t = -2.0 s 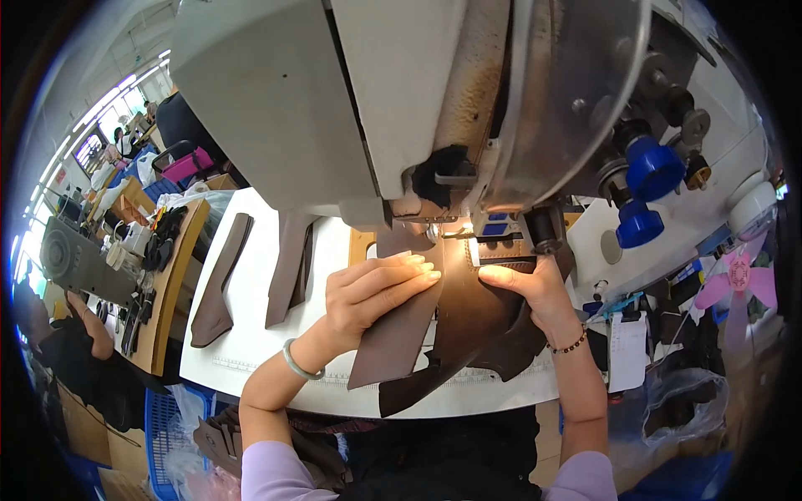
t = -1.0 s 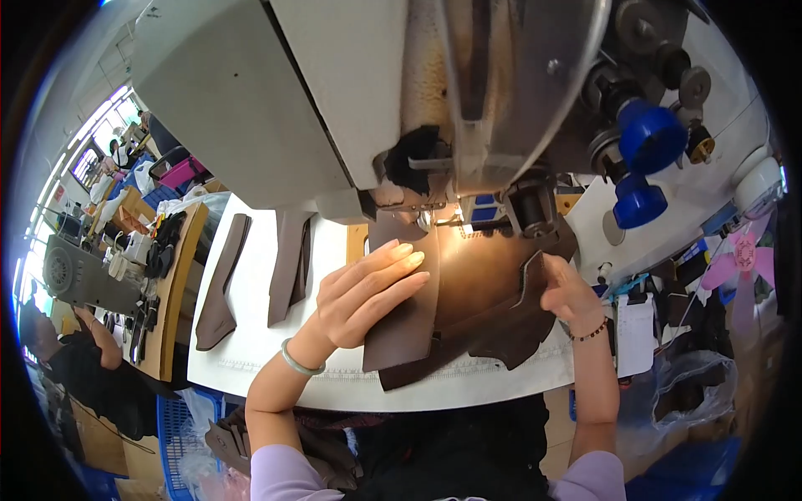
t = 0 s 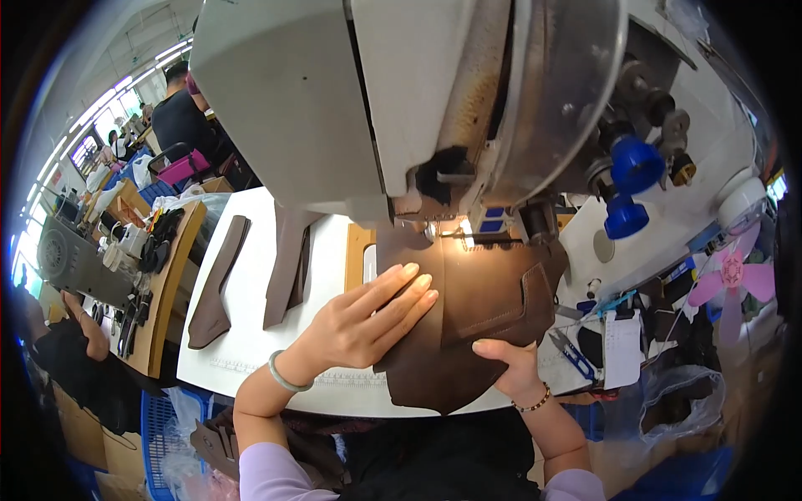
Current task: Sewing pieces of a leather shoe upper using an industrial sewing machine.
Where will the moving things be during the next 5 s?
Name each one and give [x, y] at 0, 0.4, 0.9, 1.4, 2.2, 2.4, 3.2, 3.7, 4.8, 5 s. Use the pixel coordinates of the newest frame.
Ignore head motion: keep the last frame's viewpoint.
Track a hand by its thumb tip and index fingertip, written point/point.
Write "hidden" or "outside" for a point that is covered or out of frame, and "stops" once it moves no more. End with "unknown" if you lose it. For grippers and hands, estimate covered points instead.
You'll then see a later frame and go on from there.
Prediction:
brown leather shoe upper: [466, 311] [464, 303] [463, 296] [462, 298] [462, 298] [465, 296] [461, 295] stops
left hand: [405, 312]/[424, 290] [400, 301]/[425, 274] [406, 301]/[423, 264] [400, 319]/[426, 282] [397, 310]/[424, 274] [406, 307]/[425, 270] [402, 294]/[413, 255] [368, 296]/[417, 284] [388, 284]/[420, 268] [387, 282]/[420, 264]
right hand: [478, 353]/[477, 308] [477, 338]/[475, 299] [476, 324]/[473, 283] [481, 317]/[475, 283] [479, 300]/[476, 272] [484, 289]/[482, 262] [482, 277]/[480, 257] [485, 276]/[480, 264] [480, 266]/[475, 250] [490, 254]/[481, 242]

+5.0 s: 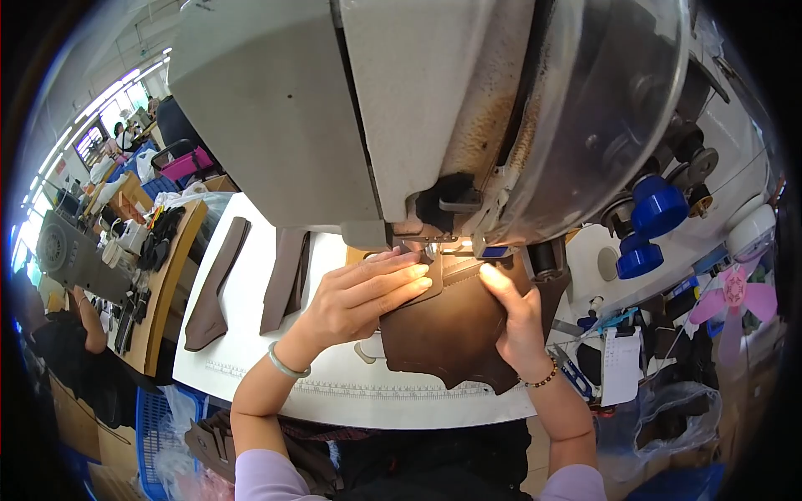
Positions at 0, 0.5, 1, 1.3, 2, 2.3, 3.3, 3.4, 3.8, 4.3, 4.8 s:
left hand: [387, 296]/[422, 280] [402, 296]/[426, 281] [409, 293]/[426, 277] [397, 294]/[422, 277] [411, 304]/[426, 282] [414, 305]/[428, 282] [406, 308]/[428, 281] [403, 305]/[430, 280] [391, 298]/[428, 273] [411, 311]/[423, 275] [403, 299]/[424, 269]
right hand: [493, 271]/[485, 258] [522, 240]/[514, 260] [530, 227]/[526, 261] [493, 344]/[470, 304] [482, 321]/[461, 302] [481, 323]/[460, 302] [472, 319]/[453, 300] [472, 317]/[455, 298] [471, 311]/[457, 292] [469, 313]/[453, 289] [473, 309]/[455, 285]

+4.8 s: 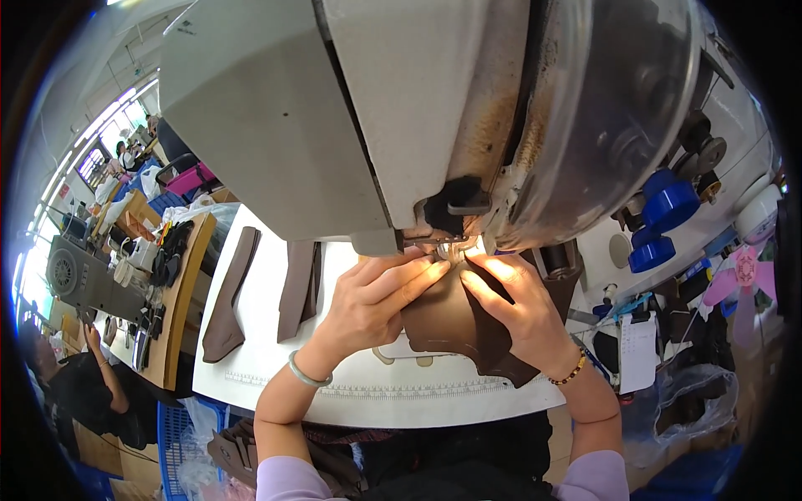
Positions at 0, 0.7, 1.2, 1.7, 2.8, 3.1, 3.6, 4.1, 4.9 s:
brown leather shoe upper: [459, 303] [458, 300] [457, 304] [459, 295] [457, 292] [459, 288] [465, 289] [485, 291] [484, 293]
left hand: [416, 300]/[435, 268] [402, 297]/[432, 269] [391, 307]/[430, 275] [398, 292]/[429, 268] [403, 287]/[429, 264] [402, 284]/[428, 260] [411, 285]/[419, 253] [417, 283]/[429, 259] [407, 284]/[430, 259]
right hand: [486, 305]/[467, 283] [488, 313]/[472, 281] [477, 318]/[466, 286] [480, 311]/[468, 276] [483, 302]/[467, 266] [484, 297]/[466, 262] [493, 299]/[474, 265] unknown

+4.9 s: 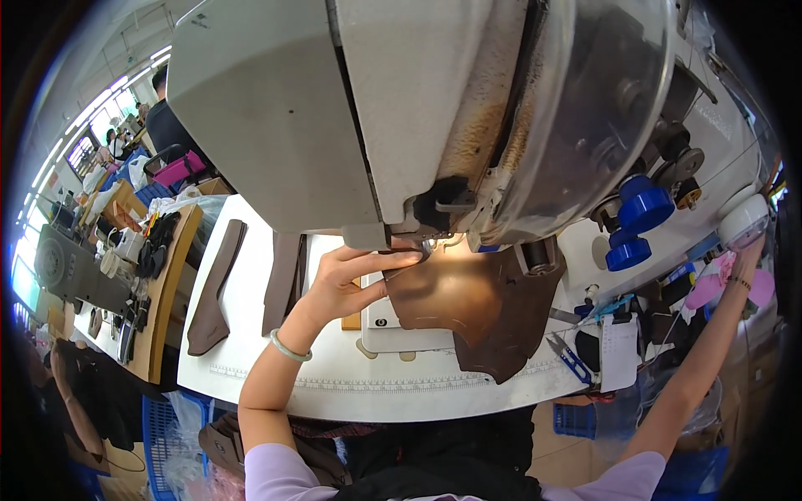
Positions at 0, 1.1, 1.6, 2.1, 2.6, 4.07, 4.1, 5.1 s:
brown leather shoe upper: [466, 291] [465, 289] [467, 287] [473, 285] [469, 280] [469, 279] [469, 279] [453, 275]
left hand: [391, 280]/[414, 256] [390, 284]/[408, 263] [390, 288]/[411, 258] [400, 294]/[427, 267] [413, 295]/[430, 262] [407, 296]/[429, 264] [407, 295]/[429, 264] [406, 290]/[431, 276]
right hand: [764, 200]/[760, 190] [767, 205]/[757, 197] [768, 199]/[758, 191] [765, 197]/[756, 186] [766, 196]/[754, 186] [765, 205]/[753, 195] [764, 205]/[752, 195] [464, 301]/[462, 288]

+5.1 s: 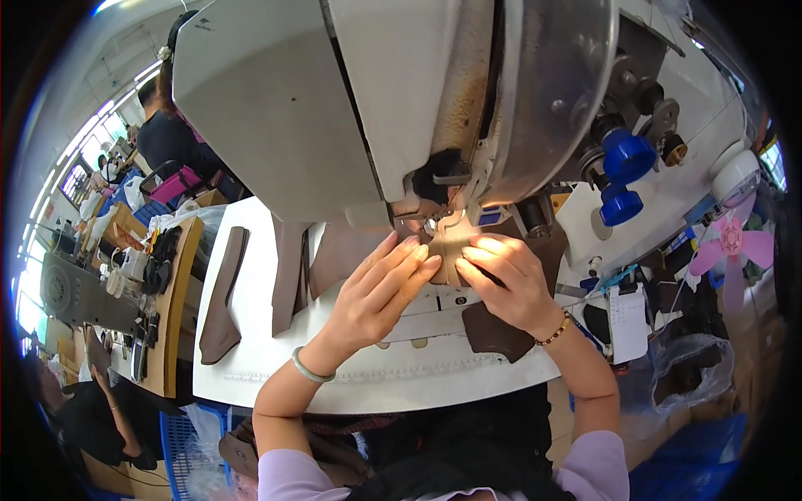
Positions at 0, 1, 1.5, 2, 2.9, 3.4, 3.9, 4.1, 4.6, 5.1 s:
left hand: [409, 276]/[432, 259] [418, 276]/[423, 260] [413, 273]/[424, 263] [413, 279]/[428, 266] [416, 274]/[424, 261] [413, 273]/[426, 263] [414, 271]/[421, 260] [417, 269]/[424, 257] [412, 266]/[418, 254] [405, 264]/[412, 251]
right hand: [467, 282]/[464, 268] [474, 292]/[487, 269] [476, 276]/[469, 270] [479, 276]/[471, 280] [477, 272]/[471, 272] [476, 278]/[467, 273] [473, 274]/[468, 269] [469, 273]/[467, 265] [472, 262]/[469, 249] [472, 252]/[470, 242]

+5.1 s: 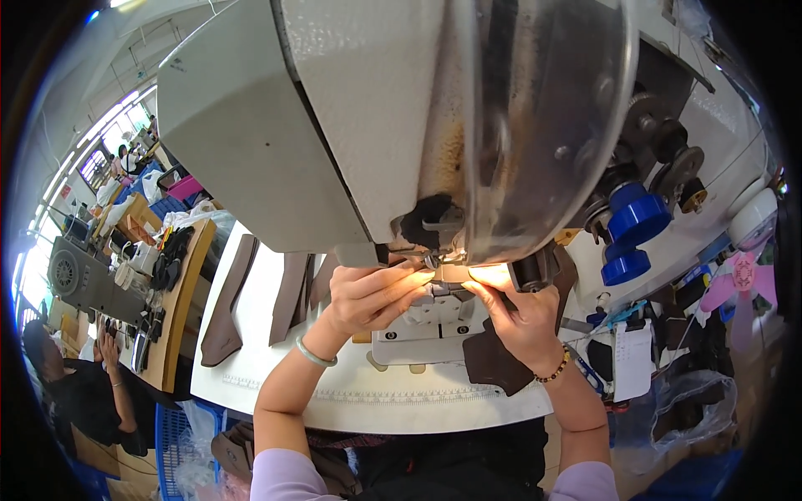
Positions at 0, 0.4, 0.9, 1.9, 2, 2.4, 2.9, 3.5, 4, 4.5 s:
brown leather shoe upper: [456, 272] [455, 268] [462, 261] [462, 256] [453, 256] [390, 220] [264, 356] [396, 429] [411, 415] [404, 406]
left hand: [411, 290]/[418, 278] [411, 290]/[418, 277] [411, 279]/[414, 267] [409, 280]/[413, 264] [403, 285]/[408, 268] [375, 217]/[410, 212] [301, 375]/[289, 350] [378, 451]/[381, 431] [357, 445]/[363, 424] [353, 443]/[353, 421]
right hand: [480, 283]/[478, 273] [480, 281]/[480, 275] [484, 267]/[483, 263] [486, 273]/[492, 264] [486, 272]/[491, 264] [509, 234]/[501, 227] [414, 423]/[392, 388] [437, 460]/[438, 440] [499, 429]/[505, 400] [521, 413]/[517, 386]

